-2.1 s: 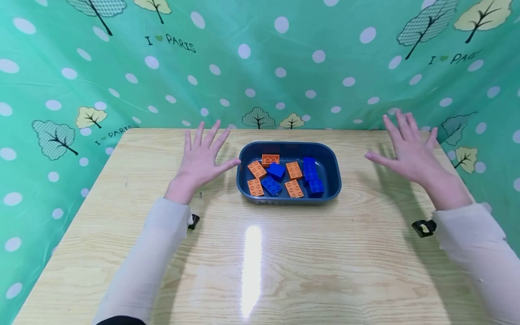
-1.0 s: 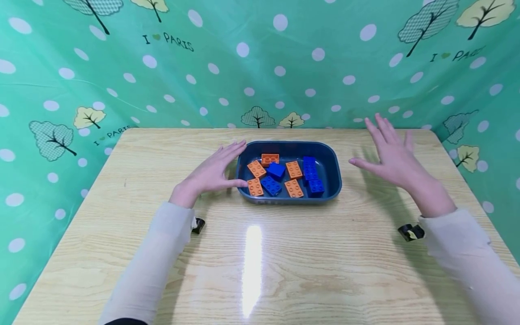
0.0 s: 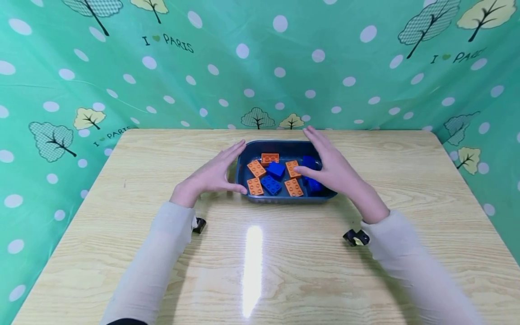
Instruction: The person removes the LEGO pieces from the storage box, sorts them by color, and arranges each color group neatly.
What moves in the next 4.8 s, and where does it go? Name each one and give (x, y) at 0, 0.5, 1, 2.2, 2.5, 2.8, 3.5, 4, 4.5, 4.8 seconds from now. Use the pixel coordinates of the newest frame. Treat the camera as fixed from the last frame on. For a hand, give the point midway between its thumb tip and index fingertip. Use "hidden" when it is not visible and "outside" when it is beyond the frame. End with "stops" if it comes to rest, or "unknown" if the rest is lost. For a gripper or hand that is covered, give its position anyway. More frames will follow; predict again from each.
blue square brick: (276, 170) (276, 170) (276, 169) (277, 157) (274, 162) (267, 182) (260, 227) (257, 221) stops
right hand: (296, 147) (274, 154) (268, 168) (279, 154) (275, 160) (270, 180) (260, 226) (256, 222) (257, 217) (260, 217)

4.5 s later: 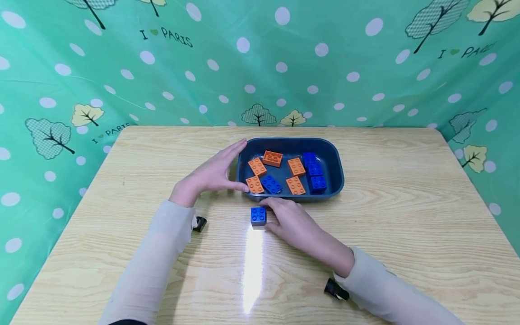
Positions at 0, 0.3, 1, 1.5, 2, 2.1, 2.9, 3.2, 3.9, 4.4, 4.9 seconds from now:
blue rectangular six-stud brick: (271, 184) (271, 184) (271, 184) (272, 185) (269, 183) (267, 181) (272, 181) (277, 202) (274, 220) stops
right hand: (258, 216) (261, 216) (273, 185) (270, 184) (268, 182) (267, 181) (274, 181) (280, 204) (274, 223) (270, 220) (275, 217)

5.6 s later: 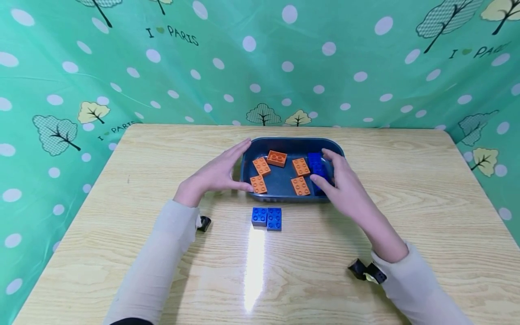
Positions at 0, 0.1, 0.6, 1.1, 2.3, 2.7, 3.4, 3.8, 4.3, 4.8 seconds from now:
blue square brick: (319, 189) (319, 189) (301, 187) (298, 186) (293, 180) (295, 205) (290, 217) stops
right hand: (315, 163) (319, 158) (306, 173) (298, 183) (297, 180) (300, 206) (292, 218) (291, 218) (314, 173) (309, 170)

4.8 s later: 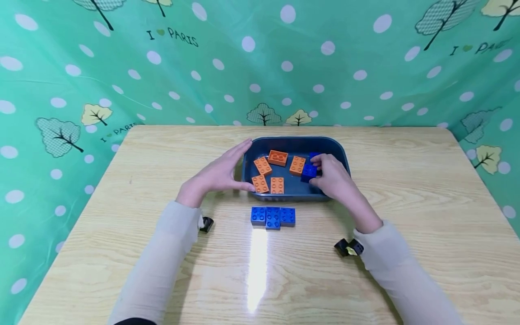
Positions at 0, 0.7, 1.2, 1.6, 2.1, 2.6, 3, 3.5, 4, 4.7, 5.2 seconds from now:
blue square brick: (309, 172) (306, 170) (307, 177) (310, 187) (308, 202) (306, 211) (305, 214) stops
right hand: (310, 169) (309, 168) (311, 177) (314, 189) (312, 203) (309, 213) stops

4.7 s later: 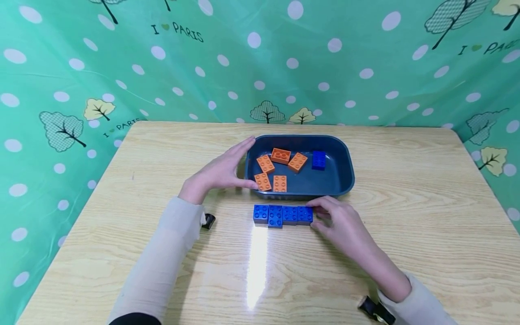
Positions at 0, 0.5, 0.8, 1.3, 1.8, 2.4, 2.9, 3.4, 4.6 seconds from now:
blue curved brick: (318, 161) (318, 161) (318, 161) (318, 161) (318, 161) (318, 161) (317, 162) (312, 166) (321, 182)
right hand: (308, 216) (311, 214) (313, 210) (316, 199) (318, 176) (314, 159) (309, 161) (311, 164) (323, 185)

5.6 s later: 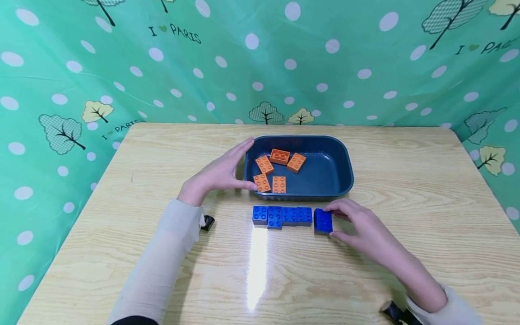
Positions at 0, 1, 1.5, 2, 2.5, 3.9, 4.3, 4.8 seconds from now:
right hand: (326, 224) (319, 218) (321, 217) (325, 211) (319, 179) (298, 162) (298, 163) (299, 159)

